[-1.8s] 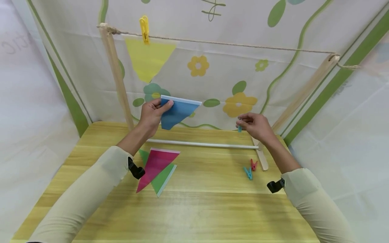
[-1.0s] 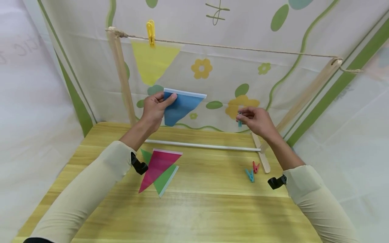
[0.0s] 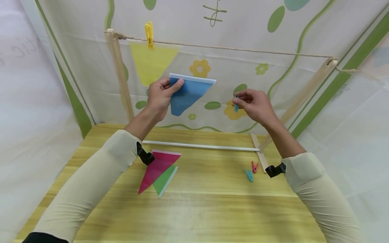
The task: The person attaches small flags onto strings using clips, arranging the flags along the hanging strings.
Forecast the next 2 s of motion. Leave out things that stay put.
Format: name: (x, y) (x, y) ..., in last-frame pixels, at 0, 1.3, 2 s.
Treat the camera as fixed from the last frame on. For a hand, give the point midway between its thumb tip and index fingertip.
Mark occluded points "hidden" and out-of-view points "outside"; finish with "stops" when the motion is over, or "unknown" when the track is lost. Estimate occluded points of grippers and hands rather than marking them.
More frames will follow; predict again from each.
blue triangular flag: (188, 92) (196, 79) (200, 74)
light blue clothespin: (236, 107) (234, 93) (235, 88)
left hand: (182, 79) (190, 64) (195, 59)
right hand: (234, 98) (232, 83) (233, 76)

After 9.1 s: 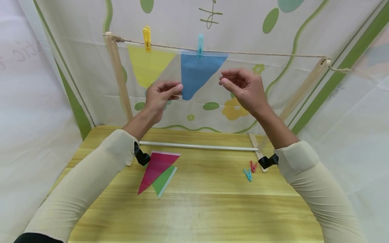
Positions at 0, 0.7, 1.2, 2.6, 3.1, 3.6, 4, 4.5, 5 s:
left hand: (180, 83) (178, 91) (177, 98) (170, 115) (168, 121) (167, 127) (165, 130) (164, 138) (163, 144)
right hand: (222, 77) (226, 95) (229, 104) (235, 124) (237, 131) (241, 139) (241, 145) (243, 153) (246, 161)

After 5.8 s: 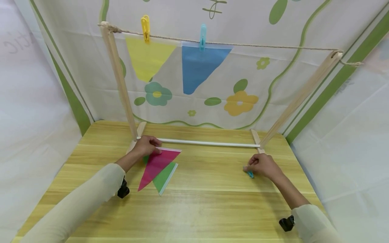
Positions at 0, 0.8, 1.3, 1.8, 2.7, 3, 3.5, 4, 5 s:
pink triangular flag: (157, 163) (158, 163) (159, 157) (162, 149) (168, 139) (172, 133) (174, 128) (178, 122) (189, 117)
teal clothespin: (250, 173) (246, 174) (245, 165) (244, 162) (242, 156) (243, 152) (244, 146) (246, 140) (246, 126)
green triangular flag: (163, 176) (166, 175) (164, 172) (165, 167) (166, 161) stops
left hand: (160, 149) (158, 150) (161, 141) (159, 138) (160, 129) (164, 126) (169, 119) (171, 114) (183, 106)
right hand: (248, 169) (239, 169) (240, 158) (240, 155) (239, 149) (240, 145) (242, 139) (243, 132) (244, 118)

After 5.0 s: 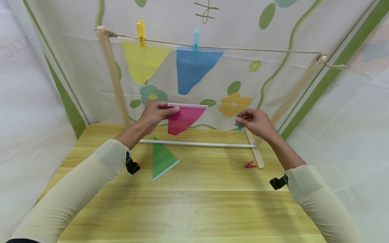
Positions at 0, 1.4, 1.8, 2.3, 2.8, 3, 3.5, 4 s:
pink triangular flag: (184, 117) (194, 113) (197, 110) (201, 108) (205, 105) (207, 103) (207, 100) (212, 97)
teal clothespin: (239, 126) (240, 114) (240, 108) (241, 101) (245, 96) (246, 94) (247, 89) (247, 84)
left hand: (178, 108) (188, 101) (191, 97) (196, 96) (198, 92) (199, 91) (199, 87) (203, 84)
right hand: (237, 119) (237, 106) (238, 99) (240, 92) (244, 86) (245, 83) (246, 78) (247, 73)

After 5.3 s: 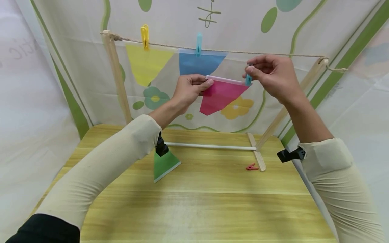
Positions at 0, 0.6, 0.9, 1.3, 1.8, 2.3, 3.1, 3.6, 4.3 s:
pink triangular flag: (221, 93) (224, 91) (226, 90) (231, 89) (233, 88) (234, 87) (238, 82) (239, 79) (238, 75)
teal clothespin: (249, 78) (248, 74) (249, 71) (251, 69) (250, 67) (252, 62) (252, 54) (251, 47) (245, 46)
left hand: (212, 80) (214, 77) (216, 76) (221, 75) (225, 73) (225, 71) (229, 66) (230, 63) (231, 57)
right hand: (248, 66) (247, 61) (248, 59) (250, 55) (250, 52) (251, 47) (254, 37) (253, 29) (247, 28)

